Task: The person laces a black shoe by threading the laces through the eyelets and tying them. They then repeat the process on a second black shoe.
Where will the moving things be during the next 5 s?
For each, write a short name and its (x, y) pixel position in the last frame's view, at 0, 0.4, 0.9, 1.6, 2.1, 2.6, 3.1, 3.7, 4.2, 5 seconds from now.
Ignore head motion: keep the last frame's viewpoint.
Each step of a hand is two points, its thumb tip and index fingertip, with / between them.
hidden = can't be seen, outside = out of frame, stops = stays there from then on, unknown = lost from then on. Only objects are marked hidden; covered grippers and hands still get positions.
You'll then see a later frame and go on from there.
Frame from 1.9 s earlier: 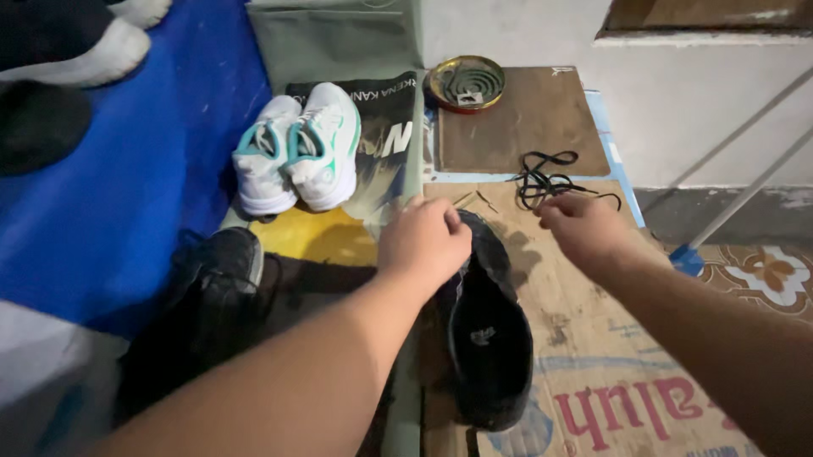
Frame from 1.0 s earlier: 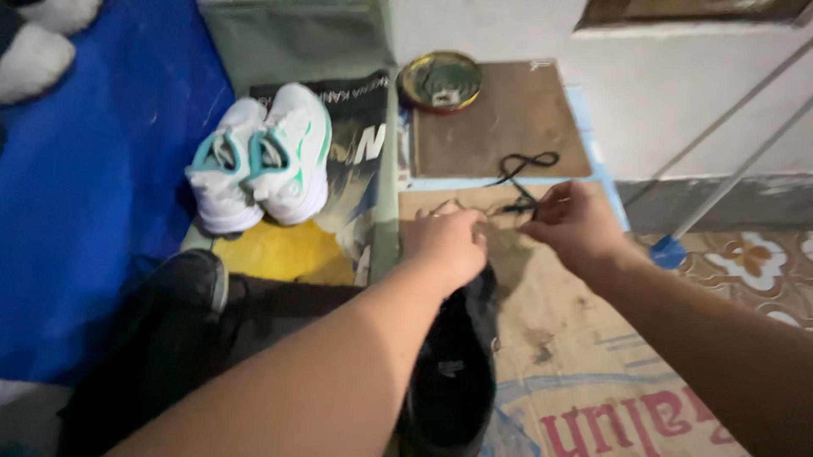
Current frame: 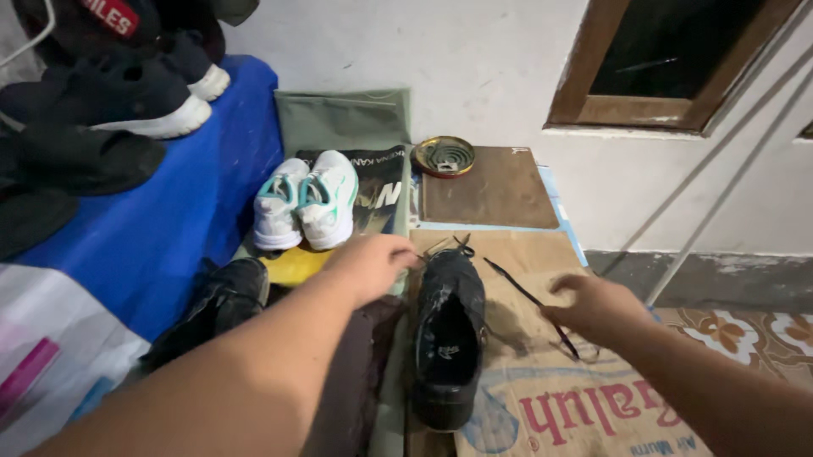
black shoelace: (540, 307) (543, 354) (570, 352) (573, 370) (557, 336) (545, 354) (558, 319) (545, 310) stops
left hand: (414, 261)/(413, 259) (437, 263)/(433, 269) (417, 264)/(406, 267) (457, 264)/(450, 267) (413, 282)/(414, 291) (446, 270)/(447, 274) (441, 289)/(429, 276) (426, 275)/(426, 281) (421, 279)/(424, 281) (424, 282)/(427, 283)
right hand: (543, 314)/(557, 295) (494, 274)/(496, 289) (546, 296)/(563, 258) (462, 282)/(464, 277) (550, 289)/(553, 284) (486, 285)/(487, 284) (468, 300)/(472, 286) (455, 293)/(456, 286) (454, 276)/(456, 272) (441, 283)/(445, 281)

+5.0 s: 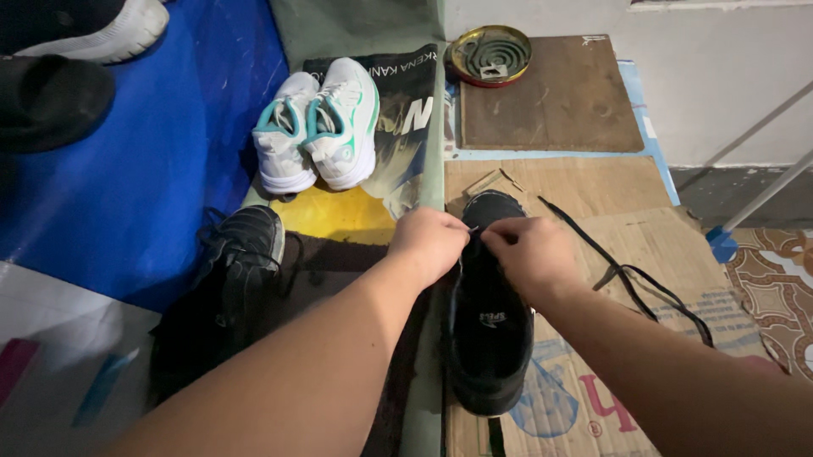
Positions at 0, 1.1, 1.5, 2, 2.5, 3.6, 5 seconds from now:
black shoelace: (622, 273) (629, 279) (627, 279) (628, 276) (622, 268) (617, 274) (599, 253)
left hand: (463, 234)/(467, 233) (477, 243)/(472, 240) (473, 241)/(472, 239) (464, 227)/(472, 230) (480, 227)/(470, 233) (311, 164)/(260, 158) (431, 215)/(442, 208)
right hand: (485, 236)/(490, 232) (489, 247)/(490, 240) (487, 245)/(491, 237) (483, 238)/(487, 235) (494, 235)/(517, 216) (515, 261)/(507, 225) (518, 242)/(522, 229)

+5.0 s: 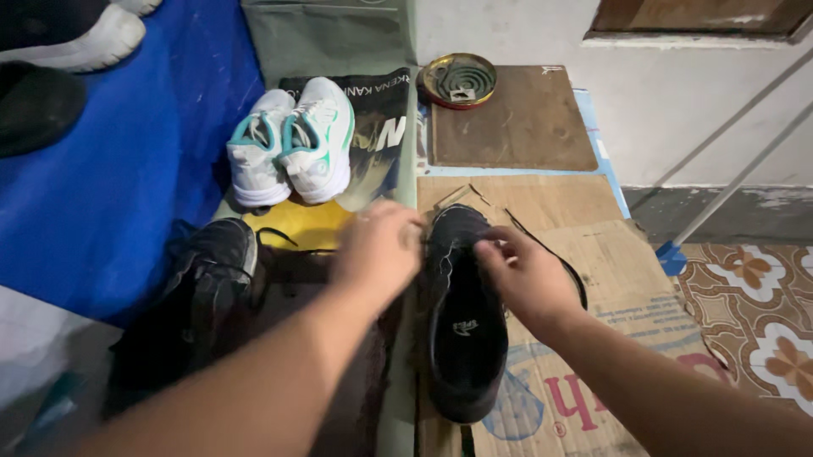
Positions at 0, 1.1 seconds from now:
black shoelace: (565, 267) (458, 217)
left hand: (406, 231)/(416, 224) (438, 145)/(447, 144)
right hand: (490, 257)/(495, 244) (481, 277)/(491, 243)

